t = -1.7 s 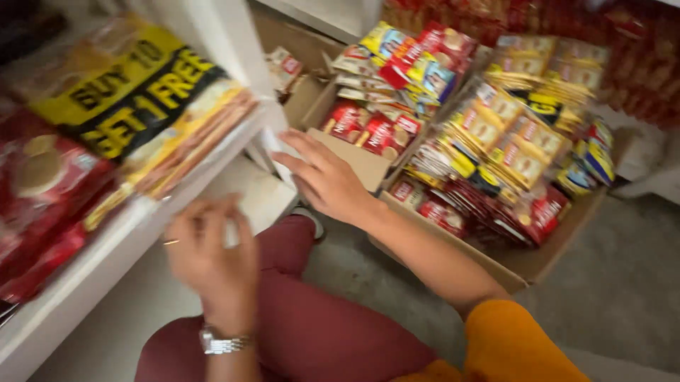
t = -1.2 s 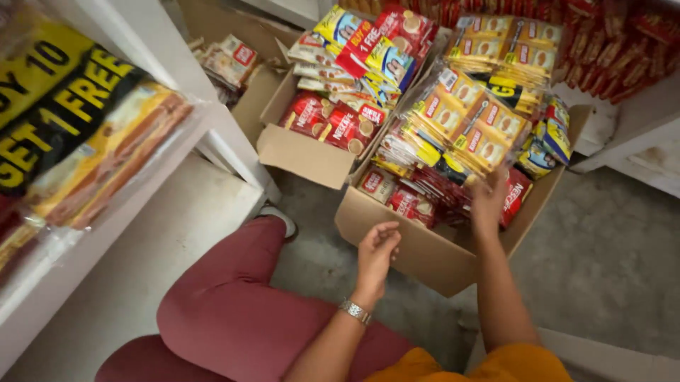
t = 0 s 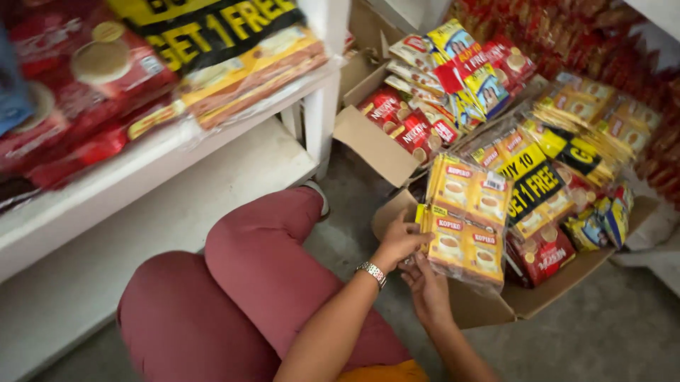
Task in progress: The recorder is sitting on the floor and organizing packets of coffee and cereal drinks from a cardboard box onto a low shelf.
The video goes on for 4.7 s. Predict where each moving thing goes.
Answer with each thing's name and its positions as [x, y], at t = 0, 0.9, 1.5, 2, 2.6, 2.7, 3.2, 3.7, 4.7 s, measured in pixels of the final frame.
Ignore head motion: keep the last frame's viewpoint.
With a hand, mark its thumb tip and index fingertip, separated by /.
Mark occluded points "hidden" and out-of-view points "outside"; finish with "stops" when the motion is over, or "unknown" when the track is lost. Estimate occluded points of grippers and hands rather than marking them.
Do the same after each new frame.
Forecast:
yellow Kopiko multipack: [467, 219] [424, 209] [394, 169] [205, 71] [155, 24] [146, 28] [140, 15] [148, 4] outside
left hand: [433, 234]/[415, 211] [396, 218]/[377, 198] [327, 274]/[290, 190] [139, 213]/[5, 115] [111, 64]/outside [118, 72]/outside [102, 138]/[74, 88] [98, 135]/[77, 81] [249, 148]/[234, 118]
right hand: [421, 257]/[415, 252] [429, 246]/[426, 232] [438, 230]/[441, 190] [293, 109]/[292, 34] [203, 84]/[176, 2] [223, 112]/[175, 41] [244, 67]/[190, 30] [240, 68]/[197, 31] [403, 142]/[420, 110]

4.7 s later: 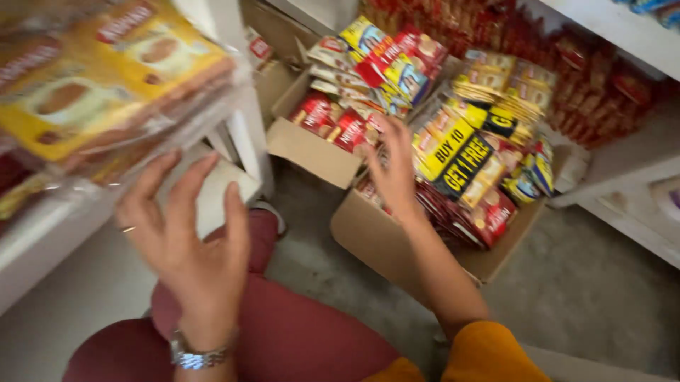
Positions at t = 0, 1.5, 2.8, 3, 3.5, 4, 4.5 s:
Kopiko multipack with Buy 10 Get 1 Free band: [457, 157] [434, 182] [307, 213] [298, 186] [211, 194] [113, 130] [8, 76]
left hand: [231, 192]/[213, 168] [392, 213]/[383, 204] [316, 318]/[256, 236] [279, 339]/[224, 264] [207, 311]/[127, 252] [147, 301]/[6, 242] outside
right hand: [366, 148]/[376, 117] [442, 213]/[428, 208] unknown

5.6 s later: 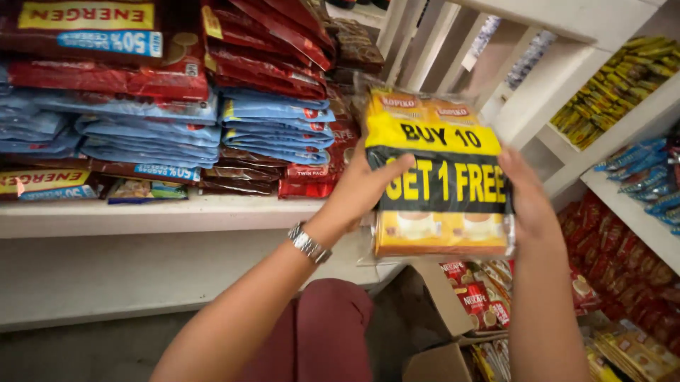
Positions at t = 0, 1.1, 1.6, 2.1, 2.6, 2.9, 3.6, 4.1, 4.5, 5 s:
Kopiko multipack with Buy 10 Get 1 Free band: [438, 170] [409, 139] [420, 144] [404, 160] stops
Great Taste White sachet strip: [566, 361] [566, 361] [566, 361] [566, 361] [566, 361] [555, 348] [583, 357] [566, 337] stops
left hand: [409, 167]/[399, 138] [415, 149]/[399, 105] [435, 179]/[431, 146] [517, 283]/[538, 272] [468, 331]/[474, 320] [469, 337]/[475, 328] [474, 339]/[479, 333] [478, 352]/[480, 342] stops
right hand: [492, 161]/[484, 140] [427, 155]/[424, 137] [458, 173]/[456, 153] [490, 310]/[500, 285] outside [544, 381]/[535, 380] outside outside outside outside

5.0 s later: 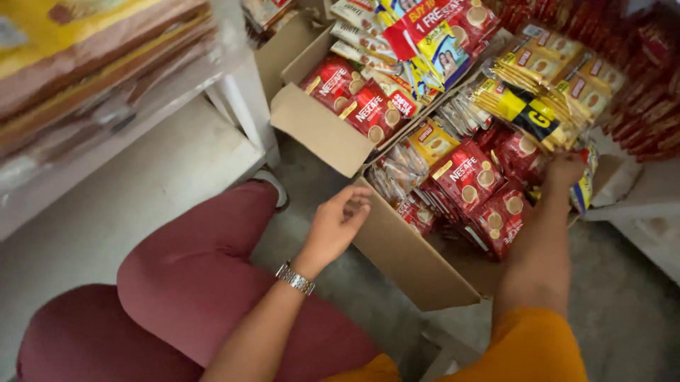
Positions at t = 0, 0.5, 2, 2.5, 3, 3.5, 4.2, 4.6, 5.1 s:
yellow Kopiko multipack: [558, 72] [558, 72] [374, 189] [369, 193] [201, 191] outside outside outside outside
Kopiko multipack with Buy 10 Get 1 Free band: [526, 114] [427, 183] [407, 226] stops
left hand: [367, 208]/[369, 193] [363, 200]/[364, 185] [341, 182]/[345, 170] [341, 232]/[317, 170] [249, 350]/[95, 241] outside outside outside [338, 204]/[352, 179]
right hand: [557, 145]/[554, 150] [425, 205]/[418, 210] [421, 228]/[384, 217] unknown

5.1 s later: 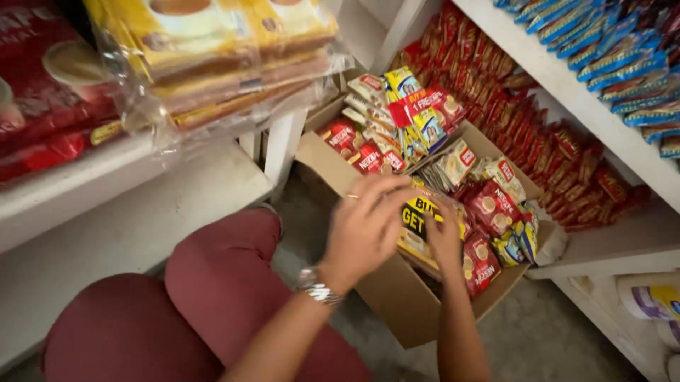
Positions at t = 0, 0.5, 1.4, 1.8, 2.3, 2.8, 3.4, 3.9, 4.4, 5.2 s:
Kopiko multipack with Buy 10 Get 1 Free band: [423, 221] [429, 219] [411, 216] [398, 197] [279, 86] outside outside outside [140, 17] [140, 17]
left hand: [392, 214]/[411, 194] [395, 239]/[385, 215] [403, 251]/[385, 206] [380, 280]/[310, 186] [233, 197]/outside outside outside [190, 46]/outside [341, 215]/[342, 198] [362, 231]/[368, 226]
right hand: [428, 213]/[432, 198] [450, 236]/[453, 231] [444, 248]/[442, 230] [429, 233]/[433, 205] [368, 108]/[362, 77] outside outside [325, 33]/outside [437, 194]/[436, 180] [418, 222]/[415, 219]

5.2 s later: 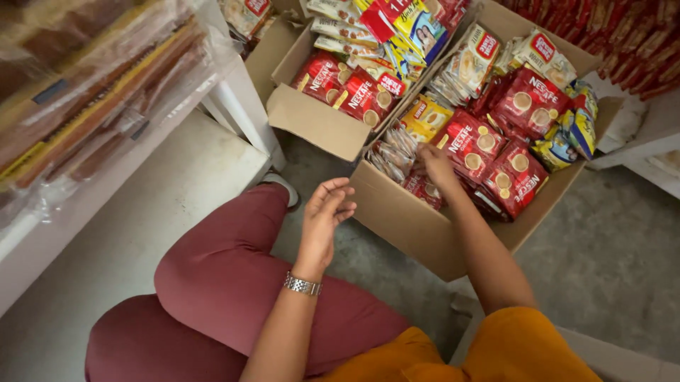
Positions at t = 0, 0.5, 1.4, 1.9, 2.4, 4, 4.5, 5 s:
Great Taste White sachet strip: [393, 154] [404, 158] [347, 233] [221, 334] [209, 337] outside outside [244, 294]
left hand: [339, 192]/[346, 183] [345, 192]/[351, 183] [311, 269]/[297, 230] outside outside outside outside outside
right hand: [418, 150]/[416, 147] [419, 159]/[425, 146] [417, 172]/[380, 152] [303, 214]/[298, 198] [301, 220]/[288, 217] unknown

